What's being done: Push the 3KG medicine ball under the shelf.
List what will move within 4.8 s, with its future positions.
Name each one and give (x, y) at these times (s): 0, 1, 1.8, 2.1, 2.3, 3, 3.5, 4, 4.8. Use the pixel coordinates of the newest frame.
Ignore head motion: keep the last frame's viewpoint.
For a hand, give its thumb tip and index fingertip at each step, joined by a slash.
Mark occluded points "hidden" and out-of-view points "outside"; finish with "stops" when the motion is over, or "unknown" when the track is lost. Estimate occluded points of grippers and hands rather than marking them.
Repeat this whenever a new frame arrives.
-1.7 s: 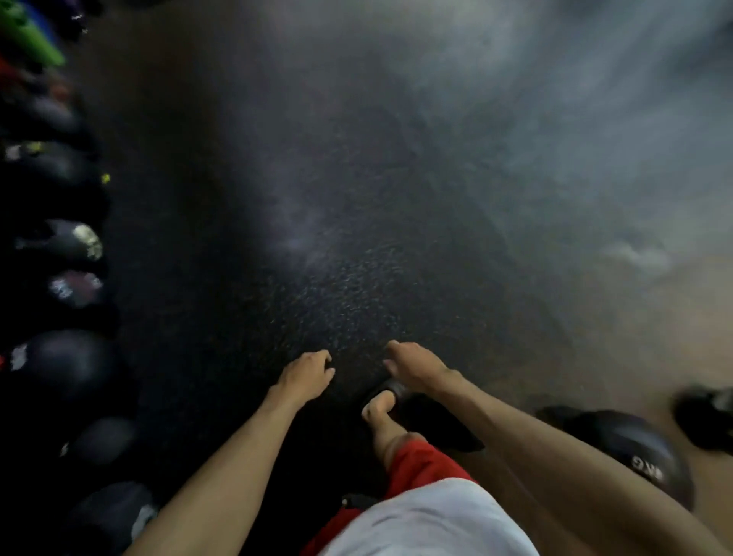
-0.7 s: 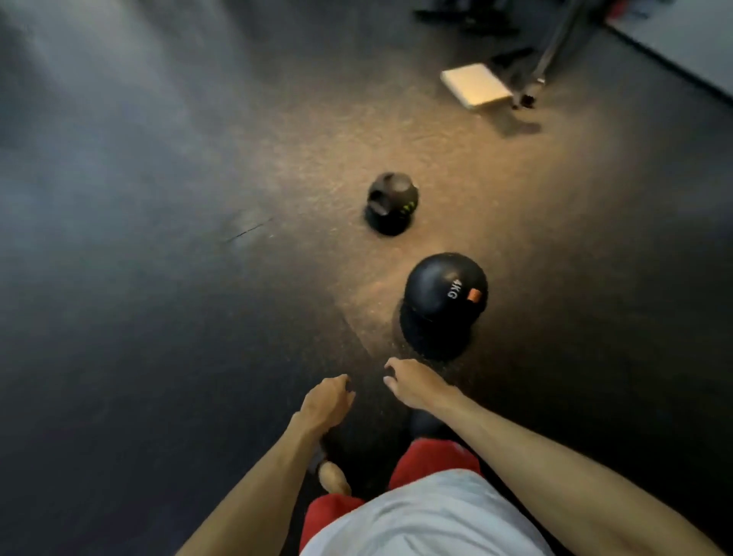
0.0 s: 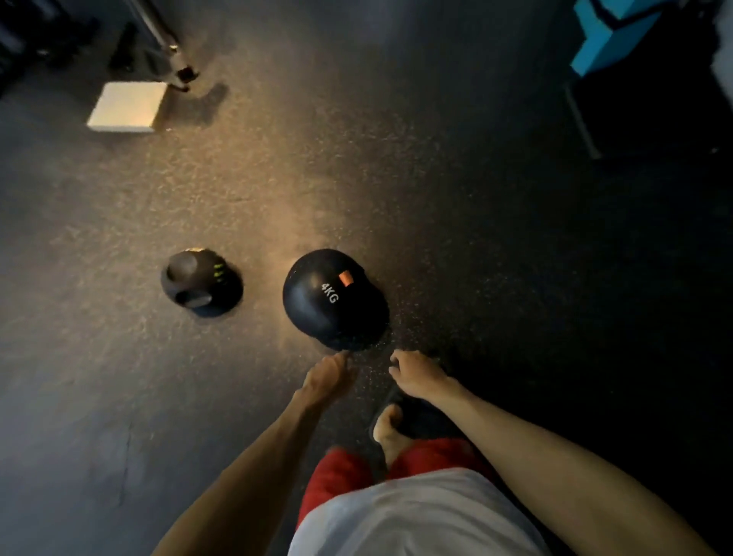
small black 3KG medicine ball: (424, 417) (424, 417) (473, 372) (490, 366) (503, 364) (534, 355) (563, 352) (593, 352) (639, 348)
left hand: (351, 363)/(353, 358) (417, 366)/(434, 358) (471, 375)/(486, 351) (504, 358)/(508, 339) (500, 368)/(519, 346) (573, 337)/(567, 325) (597, 347)/(604, 325) (642, 345)/(633, 328) (689, 344)/(680, 331)
right hand: (391, 364)/(395, 359) (416, 388)/(441, 392) (484, 376)/(505, 388) (486, 368)/(517, 378) (512, 359)/(540, 369) (562, 350)/(584, 360) (622, 356)/(615, 363) (626, 351)/(642, 369) (665, 346)/(692, 367)

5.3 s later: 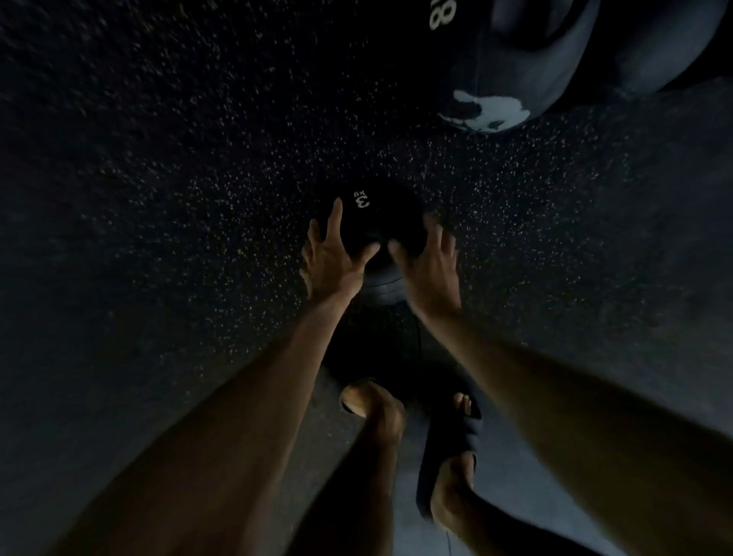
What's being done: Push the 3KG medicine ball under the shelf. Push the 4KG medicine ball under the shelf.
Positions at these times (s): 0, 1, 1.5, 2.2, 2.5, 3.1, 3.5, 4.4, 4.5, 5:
small black 3KG medicine ball: (378, 244) (344, 120) (352, 64) (353, 104) stops
left hand: (380, 241)/(337, 201) (329, 66)/(271, 61) (345, 32)/(302, 2) (18, 35)/(63, 73) unknown
right hand: (391, 242)/(429, 214) (363, 117)/(380, 51) (366, 15)/outside outside unknown

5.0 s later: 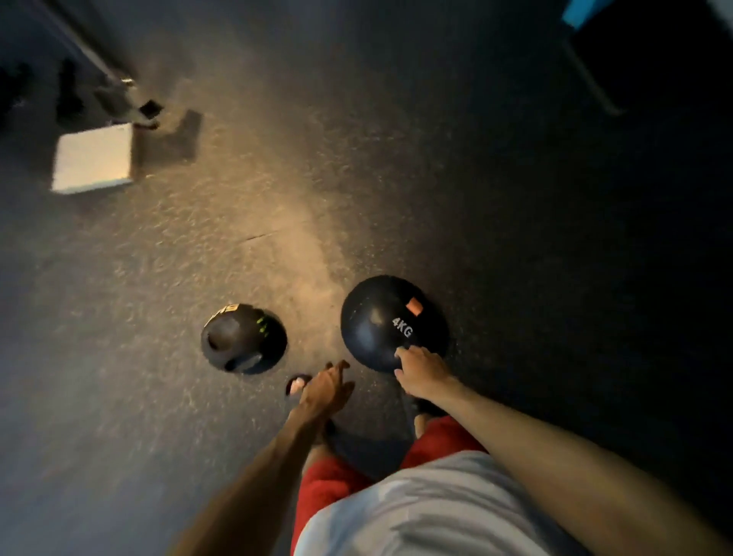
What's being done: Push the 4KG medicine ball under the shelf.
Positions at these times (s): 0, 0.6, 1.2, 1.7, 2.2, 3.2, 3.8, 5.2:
large black 4KG medicine ball with orange tabs: (389, 323) (389, 323) (418, 302) (475, 281) (516, 260) (599, 228) (651, 219) outside
left hand: (352, 380)/(346, 361) (331, 333)/(344, 309) (372, 325)/(383, 300) (477, 276)/(487, 256) (505, 267)/(518, 241) (600, 231)/(614, 209) (644, 224)/(658, 198) outside
right hand: (395, 367)/(398, 354) (352, 356)/(377, 341) (414, 305)/(448, 306) (448, 299)/(479, 302) (539, 261)/(562, 271) (613, 228)/(635, 238) (675, 227)/(687, 239) outside

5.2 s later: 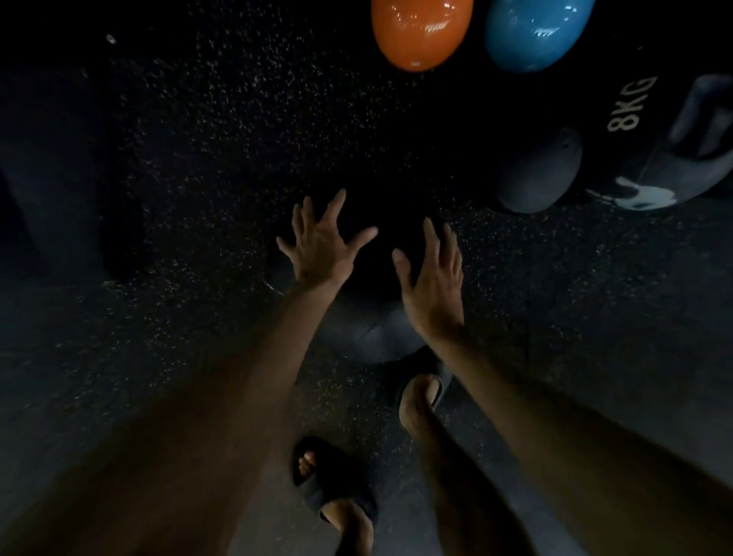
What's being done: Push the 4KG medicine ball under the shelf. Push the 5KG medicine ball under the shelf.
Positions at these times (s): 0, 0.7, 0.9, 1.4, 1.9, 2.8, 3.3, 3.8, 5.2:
large black 4KG medicine ball with orange tabs: (361, 273) (378, 154) (379, 109) (400, 57) (549, 21) hidden hidden hidden hidden
left hand: (373, 226)/(338, 191) (387, 147)/(359, 108) (398, 73)/(369, 52) (380, 104)/(390, 59) outside/(531, 493) unknown
right hand: (399, 252)/(429, 225) (411, 127)/(441, 115) (410, 138)/(451, 113) (452, 112)/(468, 112) unknown

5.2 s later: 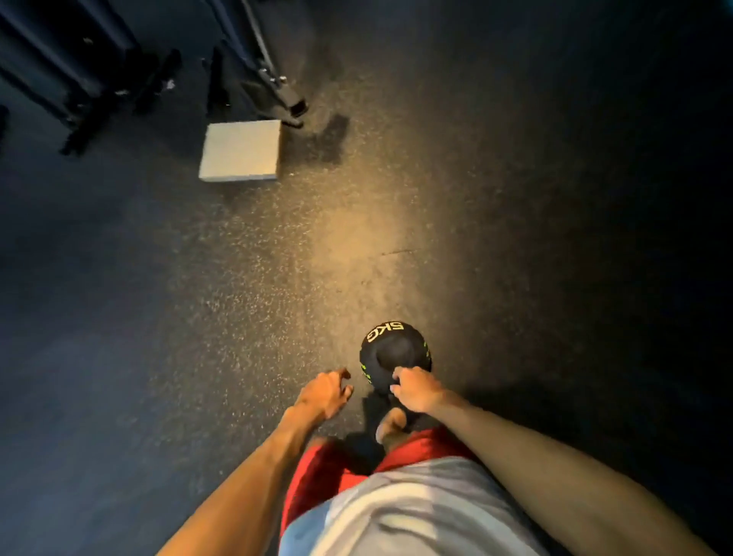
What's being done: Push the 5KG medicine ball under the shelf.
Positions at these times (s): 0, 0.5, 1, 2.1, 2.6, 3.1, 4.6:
black 5KG medicine ball with handles and green handprints: (395, 355) (395, 355) (395, 355) (435, 336) (470, 320) (507, 307) (637, 285)
left hand: (348, 386)/(343, 377) (334, 349)/(341, 341) (362, 353)/(375, 341) (431, 331)/(441, 310) (479, 314)/(484, 293) (498, 307)/(513, 289) (665, 271)/(657, 255)
right hand: (391, 385)/(394, 381) (365, 379)/(368, 383) (360, 384)/(362, 386) (445, 337)/(467, 348) (445, 330)/(472, 334) (520, 316)/(537, 324) (620, 291)/(656, 297)

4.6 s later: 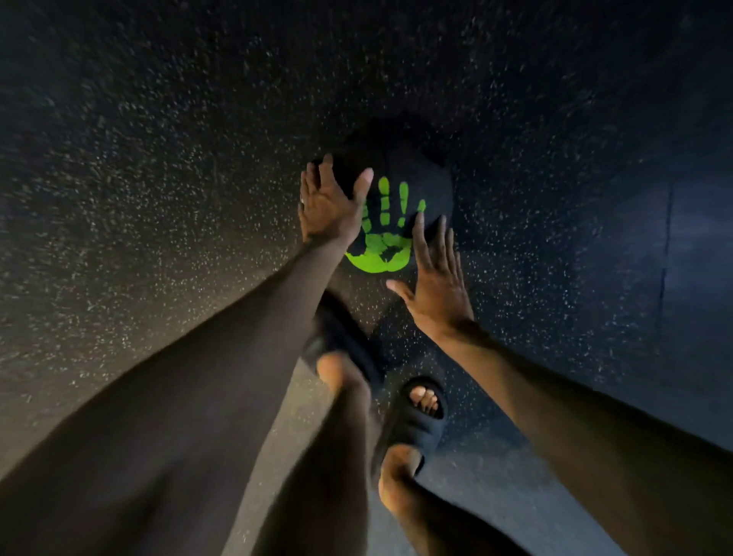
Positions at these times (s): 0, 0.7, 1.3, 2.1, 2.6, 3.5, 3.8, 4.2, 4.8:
black 5KG medicine ball with handles and green handprints: (380, 201) (343, 40) outside outside outside outside outside outside outside
left hand: (368, 172)/(326, 156) (346, 34)/outside outside outside outside outside outside outside outside
right hand: (388, 279)/(423, 217) (354, 45)/outside outside outside outside outside outside outside outside

